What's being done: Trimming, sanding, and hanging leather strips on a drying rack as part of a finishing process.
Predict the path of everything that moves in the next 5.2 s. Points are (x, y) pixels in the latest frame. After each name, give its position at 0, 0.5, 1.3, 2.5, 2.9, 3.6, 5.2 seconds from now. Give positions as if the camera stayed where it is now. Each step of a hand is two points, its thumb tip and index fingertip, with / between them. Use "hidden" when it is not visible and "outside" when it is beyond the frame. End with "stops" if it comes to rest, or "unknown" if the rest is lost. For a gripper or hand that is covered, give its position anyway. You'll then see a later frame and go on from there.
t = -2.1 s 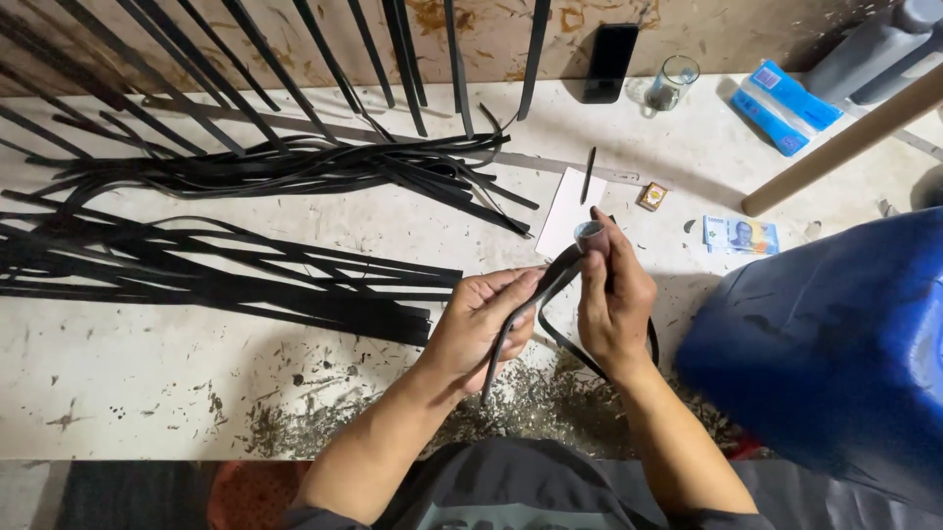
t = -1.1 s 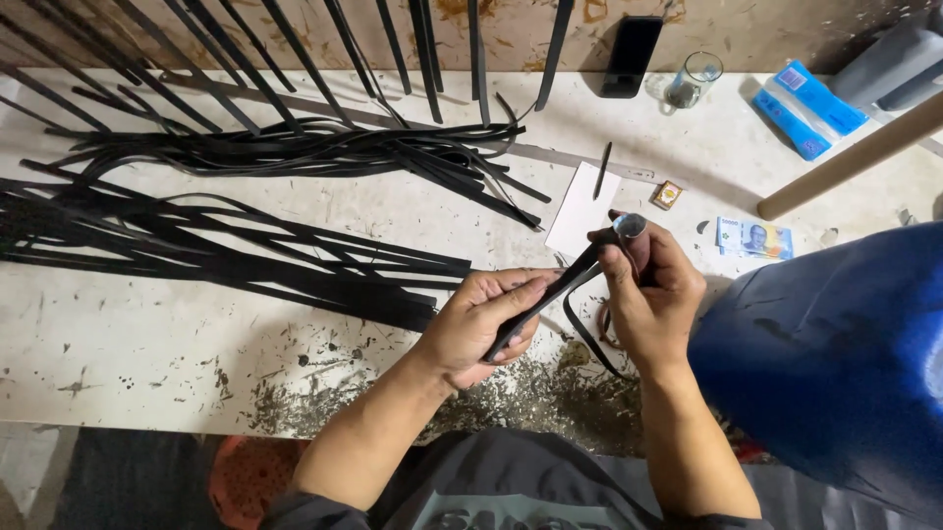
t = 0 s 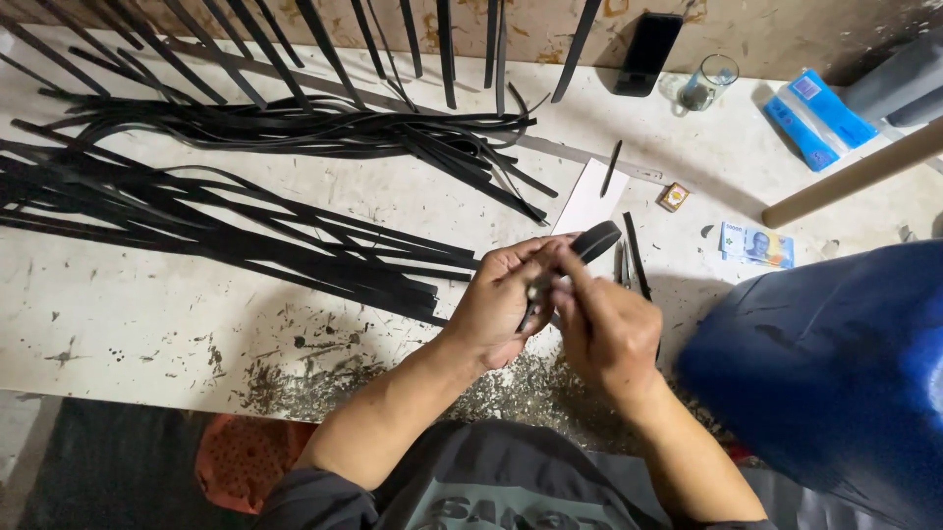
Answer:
black leather strip: (592, 243) (548, 279) (526, 289) (571, 307) (587, 303) (586, 283) (728, 214)
reddish sandpaper roll: (544, 290) (567, 248) hidden (543, 310) stops
left hand: (551, 245)/(570, 246) (549, 251)/(576, 247) (525, 262)/(542, 235) (561, 288)/(556, 301) (583, 294)/(542, 309) (603, 301)/(622, 262) (508, 117)/(512, 97)
right hand: (566, 297)/(564, 256) (586, 252)/(592, 218) (567, 314)/(562, 284) (596, 313)/(591, 313) (648, 241)/(636, 269) (620, 280)/(628, 277) outside

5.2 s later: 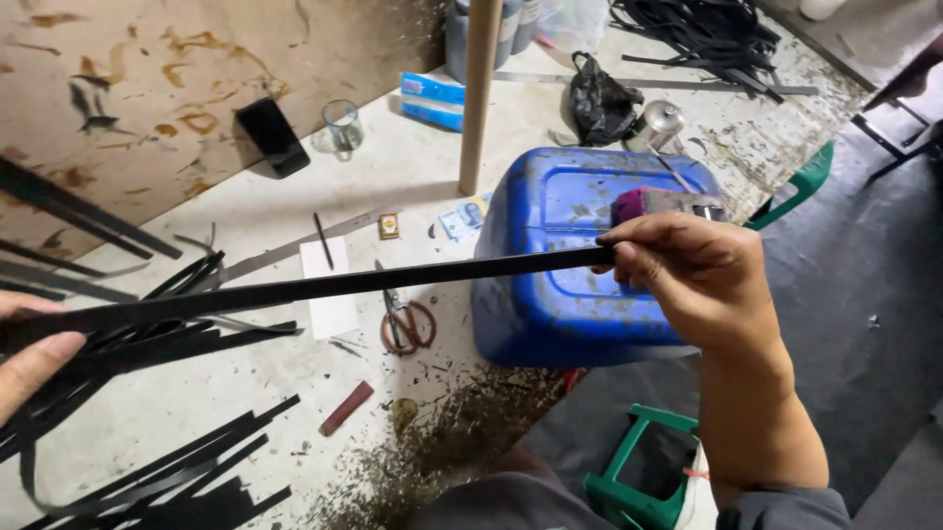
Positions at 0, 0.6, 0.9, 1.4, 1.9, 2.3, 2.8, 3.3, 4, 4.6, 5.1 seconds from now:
black leather strip: (317, 289) (650, 222) (684, 206) (686, 204) (679, 207) (688, 206) (709, 209) (714, 209) (721, 213) stops
left hand: (90, 326)/(85, 303) (626, 229)/(628, 220) (657, 214)/(663, 198) (665, 203)/(669, 191) (660, 204)/(664, 194) (667, 206)/(671, 203) (690, 209)/(689, 212) (697, 214)/(702, 216) (699, 214)/(696, 219) (693, 221)/(698, 222) (696, 223)/(702, 218)
right hand: (616, 252)/(612, 241) (691, 217)/(691, 211) (717, 207)/(714, 203) (716, 207)/(710, 202) (709, 211)/(701, 206) (718, 210)/(711, 206) (735, 217)/(733, 210) (737, 215)/(729, 210) (751, 218)/(747, 214) (767, 217)/(763, 212) (758, 216)/(760, 214)

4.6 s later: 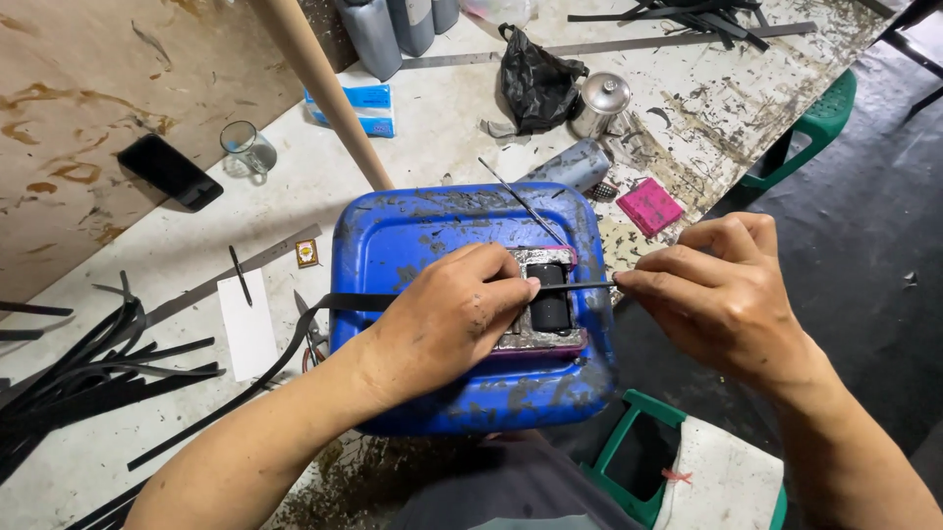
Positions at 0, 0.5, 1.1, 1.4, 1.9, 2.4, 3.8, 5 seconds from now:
right hand: (623, 282)/(618, 276) (612, 282)/(614, 280) (618, 281)/(620, 282) (579, 287)/(580, 281) (578, 290)/(574, 284) (578, 290)/(576, 283) (587, 296)/(582, 284) (579, 292)/(582, 287)

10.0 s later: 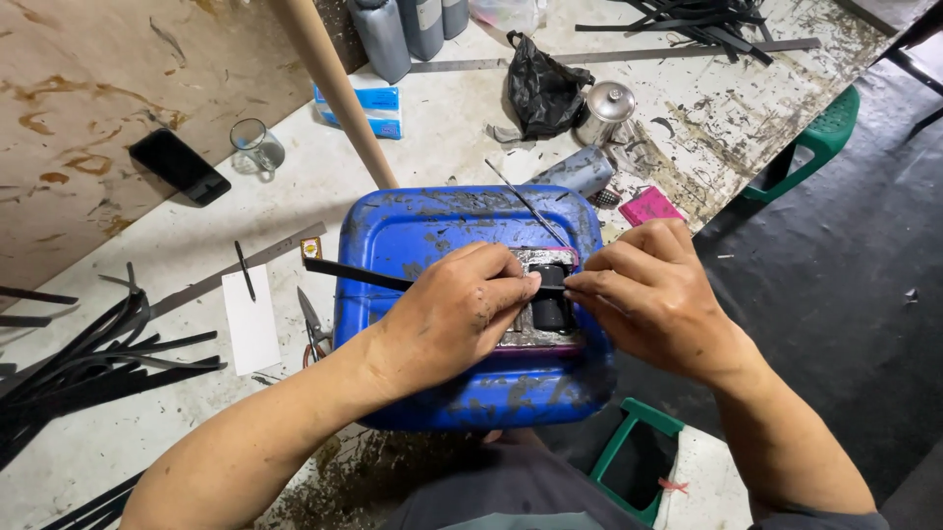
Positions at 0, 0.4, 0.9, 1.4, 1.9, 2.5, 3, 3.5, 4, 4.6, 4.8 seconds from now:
black leather strip: (551, 287) (560, 288) (561, 288) (555, 289) (554, 289) (589, 293) (616, 296) (643, 299) (652, 306) (646, 376) (612, 427)
left hand: (535, 294)/(536, 294) (534, 292)/(533, 295) (532, 292)/(534, 293) (535, 293)/(537, 293) (535, 296)/(539, 293) (545, 338)/(562, 287) (571, 354)/(588, 287) (580, 360)/(612, 292) (586, 364)/(624, 297) (596, 418)/(573, 411) (575, 467)/(551, 476)
right hand: (572, 292)/(576, 283) (585, 295)/(586, 282) (585, 295)/(592, 284) (574, 291)/(582, 286) (576, 293)/(585, 285) (619, 291)/(632, 290) (646, 294)/(663, 300) (672, 298)/(688, 305) (681, 310)/(698, 316) (685, 396)/(703, 403) (663, 457)/(683, 466)

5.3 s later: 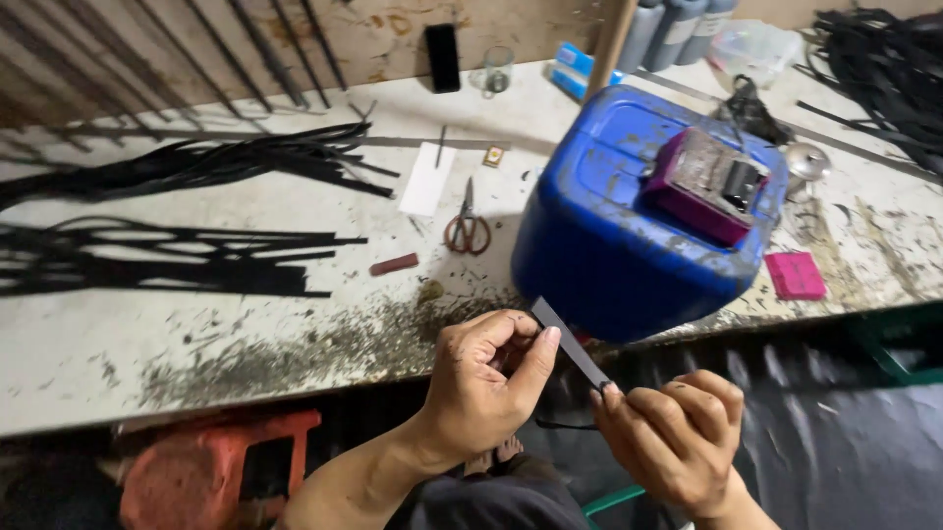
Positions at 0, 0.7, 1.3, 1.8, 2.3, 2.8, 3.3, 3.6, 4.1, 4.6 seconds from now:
black leather strip: (578, 353) outside outside outside outside outside outside outside outside hidden
left hand: (554, 331)/(537, 361) outside outside outside outside outside outside outside outside unknown
right hand: (597, 390)/(610, 403) outside/(403, 529) outside outside outside outside outside outside outside unknown

